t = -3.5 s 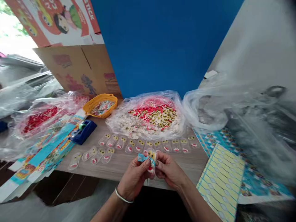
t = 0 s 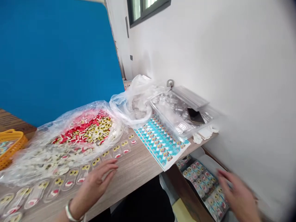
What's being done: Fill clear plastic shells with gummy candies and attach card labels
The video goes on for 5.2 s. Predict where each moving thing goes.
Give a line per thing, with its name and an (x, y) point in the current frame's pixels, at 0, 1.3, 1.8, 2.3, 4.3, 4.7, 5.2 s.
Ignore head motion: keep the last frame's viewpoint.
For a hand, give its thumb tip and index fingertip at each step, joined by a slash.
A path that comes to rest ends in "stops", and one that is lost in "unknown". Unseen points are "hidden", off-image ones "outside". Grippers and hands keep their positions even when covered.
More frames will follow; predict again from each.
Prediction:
blue printed label sheet: (161, 141) (158, 137) (160, 137) (158, 137) (157, 142) (158, 168) (150, 158)
left hand: (115, 173)/(120, 169) (157, 162)/(159, 163) (147, 167)/(148, 169) (153, 166)/(156, 166) (149, 143)/(149, 143) (148, 167)/(149, 164) (142, 162)/(142, 158)
right hand: (206, 176)/(202, 172) (172, 148)/(169, 146) (150, 136)/(149, 132) (163, 160)/(164, 159) (145, 155)/(145, 162) (150, 138)/(148, 135) (149, 147)/(147, 139)

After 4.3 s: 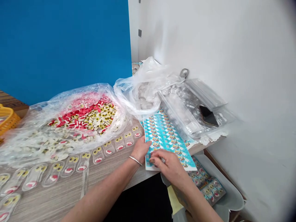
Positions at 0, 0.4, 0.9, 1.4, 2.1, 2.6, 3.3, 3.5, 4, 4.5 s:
blue printed label sheet: (166, 141) (163, 166) (154, 155) (162, 142) (161, 138) (158, 143) (161, 139) (157, 141) (159, 143) (159, 143)
clear shell with gummy face: (129, 139) (129, 139) (129, 139) (129, 139) (129, 139) (129, 139) (129, 139) (129, 139) (129, 139) (126, 159)
small blue label strip: hidden hidden hidden hidden hidden hidden (167, 157) (148, 155) (93, 156) (105, 158)
left hand: (156, 140)/(155, 139) (154, 166)/(154, 162) (148, 160)/(147, 155) (147, 169)/(146, 164) (141, 169)/(141, 170) (142, 168)/(143, 171) (145, 174)/(150, 172) (137, 164)/(144, 163) (85, 168)/(91, 169) (97, 167)/(102, 170)
right hand: (153, 155)/(152, 161) (155, 132)/(153, 129) (157, 145)/(156, 136) (157, 149)/(158, 142) (142, 171)/(139, 168) (144, 166)/(142, 170) (173, 153)/(173, 154) (149, 160)/(149, 156) (123, 150)/(124, 142) (124, 166)/(126, 159)

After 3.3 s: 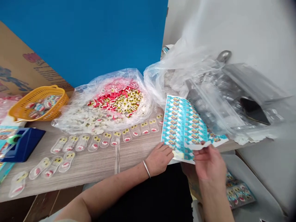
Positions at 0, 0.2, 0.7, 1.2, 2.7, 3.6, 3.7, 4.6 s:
clear shell with gummy face: (154, 126) (154, 126) (154, 126) (151, 142) (149, 150) (150, 149) (150, 150) (147, 166)
small blue label strip: (198, 146) (182, 141) (125, 134) (136, 138) (143, 137) (150, 149) (150, 149) (148, 166)
left hand: (170, 159)/(174, 158) (166, 147)/(173, 149) (120, 142)/(123, 144) (130, 143)/(133, 147) (137, 141)/(138, 142) (146, 149)/(145, 141) (146, 148)/(145, 144) (144, 163)/(141, 158)
right hand: (208, 144)/(205, 145) (182, 145)/(183, 142) (150, 133)/(151, 126) (150, 148)/(152, 142) (148, 157)/(147, 150) (156, 149)/(155, 146) (156, 148)/(155, 145) (153, 167)/(155, 158)

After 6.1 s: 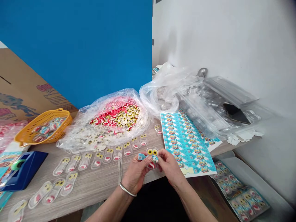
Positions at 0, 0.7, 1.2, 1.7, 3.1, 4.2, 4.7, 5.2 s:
blue printed label sheet: (186, 144) (186, 144) (186, 144) (183, 142) (179, 136) (184, 139) (182, 139) (190, 150)
clear shell with gummy face: (152, 158) (152, 160) (109, 143) hidden hidden hidden hidden hidden
small blue label strip: (151, 158) (152, 160) (109, 143) hidden hidden hidden hidden hidden
small blue label strip: hidden hidden hidden hidden hidden hidden (174, 147) (152, 145)
left hand: (152, 156)/(149, 156) (152, 158)/(154, 156) (111, 138)/(111, 143) (130, 136)/(129, 133) (166, 134)/(164, 134) (167, 151)/(170, 151) (170, 160)/(177, 158) (147, 144)/(153, 146)
right hand: (155, 155)/(157, 159) (152, 160)/(151, 161) (141, 159)/(141, 154) (186, 145)/(185, 144) (177, 137)/(177, 133) (169, 149)/(166, 150) (176, 145)/(176, 147) (152, 152)/(147, 150)

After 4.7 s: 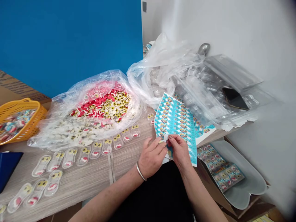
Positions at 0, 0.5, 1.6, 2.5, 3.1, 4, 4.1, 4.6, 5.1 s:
blue printed label sheet: (176, 128) (184, 139) stops
clear shell with gummy face: (135, 131) (135, 131) (135, 131) (141, 146) (143, 168) (147, 157) (148, 157) (145, 148) (151, 146)
small blue label strip: (167, 138) (142, 139) (142, 150) (140, 146) (144, 167) (146, 157) (147, 157) (144, 148) (150, 147)
left hand: (163, 153)/(170, 150) (137, 139)/(143, 140) (137, 152)/(139, 158) (137, 146)/(132, 145) (140, 165)/(141, 160) (143, 153)/(144, 143) (146, 153)/(147, 144) (145, 145)/(144, 140) (143, 146)/(143, 145)
right hand: (169, 136)/(169, 138) (143, 148)/(137, 145) (149, 143)/(147, 136) (144, 143)/(143, 141) (147, 170)/(149, 162) (152, 155)/(153, 160) (149, 158)/(150, 162) (151, 146)/(153, 151) (154, 147)/(153, 147)

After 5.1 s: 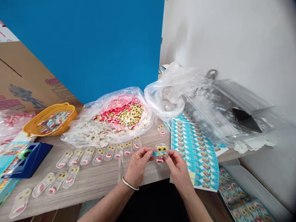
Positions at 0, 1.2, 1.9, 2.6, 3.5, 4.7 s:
blue printed label sheet: (194, 154) (189, 149) (194, 150) (191, 149) (197, 152) (198, 147)
small blue label strip: hidden hidden hidden hidden (191, 147) (161, 145)
left hand: (154, 151)/(154, 152) (123, 131)/(124, 129) (178, 165)/(176, 167) (176, 164)/(174, 162) (176, 152)/(181, 155) (157, 145)/(156, 151)
right hand: (164, 154)/(163, 154) (190, 153)/(188, 151) (190, 157)/(189, 152) (175, 160)/(172, 161) (190, 153)/(189, 150) (168, 142)/(166, 136)

